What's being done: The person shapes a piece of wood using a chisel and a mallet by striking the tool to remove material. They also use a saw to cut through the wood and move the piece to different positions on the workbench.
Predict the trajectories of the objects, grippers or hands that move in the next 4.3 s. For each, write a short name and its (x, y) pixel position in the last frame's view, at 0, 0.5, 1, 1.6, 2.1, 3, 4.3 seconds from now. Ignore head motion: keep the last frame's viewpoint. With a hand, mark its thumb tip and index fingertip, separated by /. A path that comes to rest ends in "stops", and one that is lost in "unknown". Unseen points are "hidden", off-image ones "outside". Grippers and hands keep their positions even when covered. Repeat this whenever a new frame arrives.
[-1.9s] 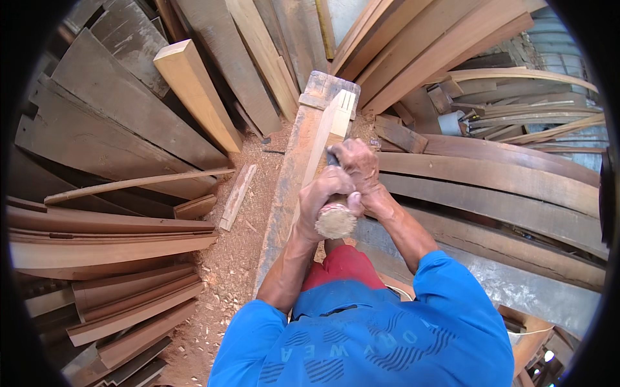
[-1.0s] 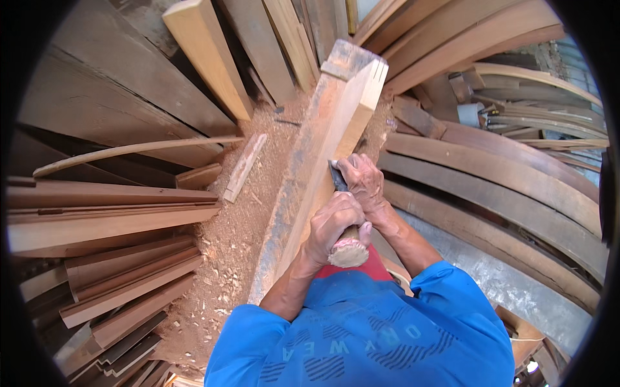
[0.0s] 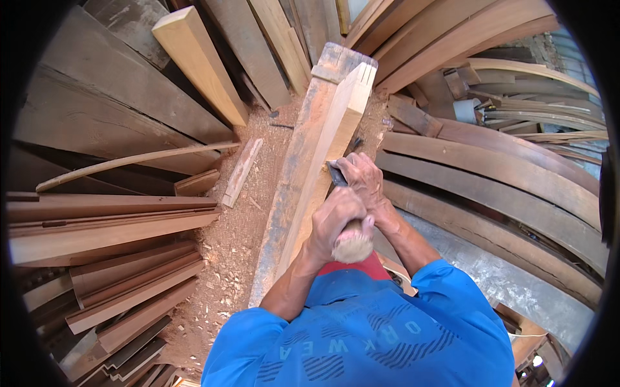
wide chisel with wooden handle: (347, 211) (347, 213) (343, 218) (335, 219) (330, 238) (326, 238) (350, 190)
left hand: (374, 215)/(365, 212) (373, 217)/(368, 216) (369, 229)/(358, 228) (360, 221)/(352, 221) (353, 241)/(345, 243) (350, 239)/(343, 241) (376, 207)/(368, 208)
right hand: (338, 164)/(341, 162) (340, 168)/(343, 163) (337, 170)/(339, 163) (334, 172)/(335, 169) (326, 190)/(328, 188) (322, 190)/(326, 189) (342, 148)/(345, 144)

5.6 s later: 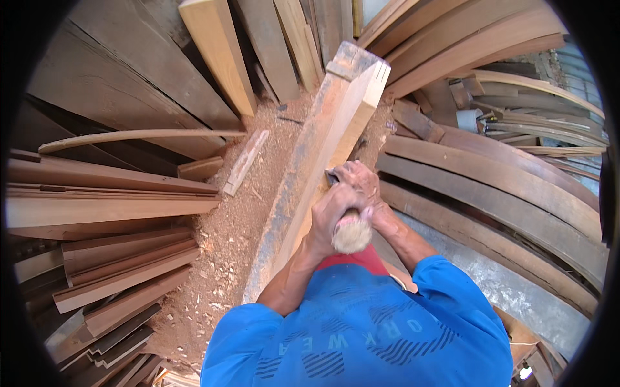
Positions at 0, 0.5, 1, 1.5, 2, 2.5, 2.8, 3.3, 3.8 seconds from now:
wide chisel with wooden handle: (344, 208) (337, 228) (329, 243) (408, 159) (364, 99) (338, 113) (343, 35) (323, 38) (353, 55)
light wooden board with arched edge: (322, 166) (322, 166) (322, 166) (310, 192) (299, 212) (299, 206) (300, 200) (292, 183) (308, 190)
left hand: (374, 212)/(365, 207) (363, 235)/(356, 231) (353, 248)/(345, 241) (320, 244)/(303, 216) (332, 196)/(308, 188) (329, 210)/(307, 196) (278, 253)/(258, 245) (278, 253)/(271, 250) (311, 260)/(302, 255)
right hand: (339, 178)/(338, 168) (333, 191)/(335, 184) (321, 211)/(322, 204) (368, 163)/(368, 151) (327, 131)/(322, 110) (307, 148)/(291, 133) (325, 80)/(311, 71) (348, 56)/(343, 48) (365, 81)/(367, 61)

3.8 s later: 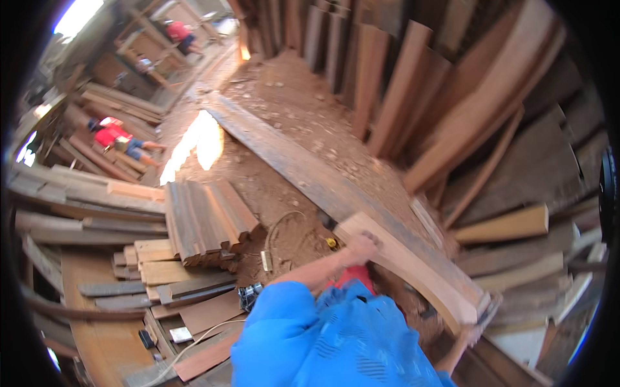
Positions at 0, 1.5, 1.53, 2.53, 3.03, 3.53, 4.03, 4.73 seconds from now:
wide chisel with wooden handle: (489, 313) (507, 305) (506, 305) (486, 325) (443, 314) (432, 290) (434, 285) (433, 285)
light wooden board with arched edge: (415, 266) (431, 265) stops
left hand: (367, 252)/(374, 246) (372, 225)/(386, 221) (373, 224)/(387, 220) (406, 293)/(430, 272) (440, 329)/(458, 320) (431, 304)/(439, 297) (439, 293)/(441, 285) (439, 292)/(443, 286)
right hand: (470, 321)/(482, 324) (487, 311)/(487, 309) (484, 311)/(485, 309) (464, 330)/(468, 326) (434, 313)/(446, 306) (432, 286)/(444, 283) (437, 284)/(443, 282) (437, 281)/(443, 281)

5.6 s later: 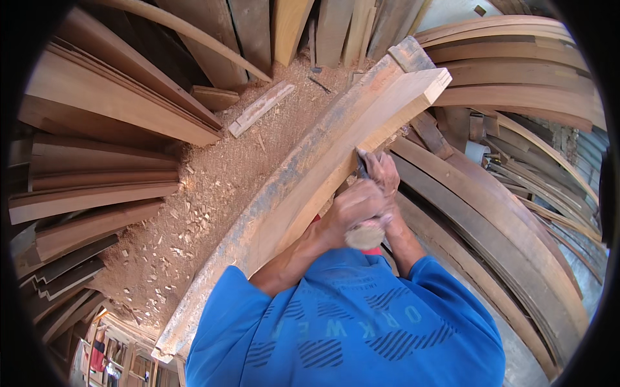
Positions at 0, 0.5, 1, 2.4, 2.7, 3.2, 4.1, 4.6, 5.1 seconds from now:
wide chisel with wooden handle: (364, 198) (347, 214) (345, 223) (384, 198) (366, 200) (383, 174) (386, 158) (361, 183) (348, 197)
left hand: (385, 218)/(376, 216) (376, 223)/(366, 221) (375, 234)/(367, 230) (418, 218)/(410, 212) (403, 216)/(396, 211) (424, 193)/(418, 188) (429, 170)/(424, 164) (411, 190)/(401, 188) (388, 210)/(382, 209)
right hand: (356, 168)/(356, 156) (350, 174)/(349, 165) (341, 187)/(339, 176) (371, 166)/(375, 151) (369, 158)/(372, 154) (386, 144)/(391, 134) (397, 128)/(401, 124) (373, 142)/(379, 139) (355, 159)/(360, 161)

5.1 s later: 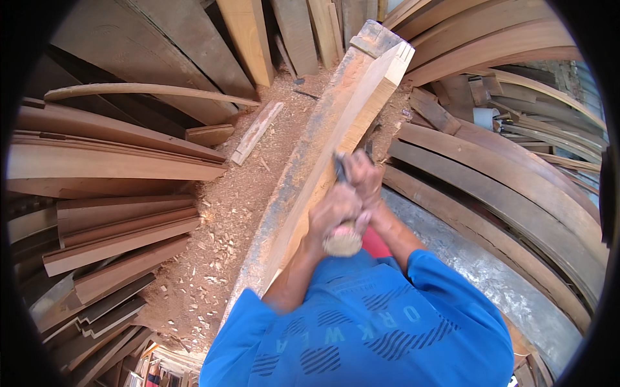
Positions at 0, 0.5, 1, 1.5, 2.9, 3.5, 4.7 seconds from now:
wide chisel with wooden handle: (342, 201) (411, 177) (441, 195) (442, 211) (355, 164) stops
light wooden board with arched edge: (326, 160) (327, 158) (293, 137) (294, 151) (266, 142) (263, 146) (313, 189)
metal try square with black handle: hidden (336, 192) (336, 192) (336, 192) (336, 192) (325, 200) (403, 165)
left hand: (370, 209)/(360, 210) (316, 223)/(295, 190) (265, 198)/(252, 165) (272, 208)/(250, 189) (262, 192)/(244, 184) (266, 186)/(253, 177) (297, 248)/(283, 234)
right hand: (340, 161)/(345, 162) (373, 179)/(379, 177) (394, 195)/(396, 194) (407, 213)/(408, 214) (348, 193)/(348, 191) (334, 220)/(333, 217) (397, 197)/(401, 191)

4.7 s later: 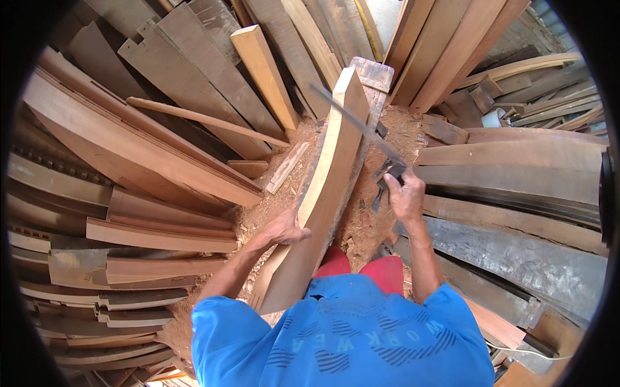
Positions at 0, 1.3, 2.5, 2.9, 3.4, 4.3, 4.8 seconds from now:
light wooden board with arched edge: (322, 189) (329, 226) (329, 229) (303, 232) (303, 223) (307, 212) (320, 221)
metal try square with black handle: (370, 135) (310, 197) (306, 211) (347, 173) (422, 195) (401, 226) (411, 244)
left hand: (307, 234)/(297, 227) (319, 243)/(330, 228) (317, 226)/(337, 232) (270, 246)/(284, 243) (273, 264)/(277, 244) (261, 270)/(247, 256) (281, 297)/(272, 282)
right hand: (387, 176)/(391, 172) (349, 221)/(346, 213) (341, 235)/(339, 227) (364, 215)/(364, 208) (411, 201)/(408, 204) (402, 230)/(405, 229) (409, 243)/(413, 240)

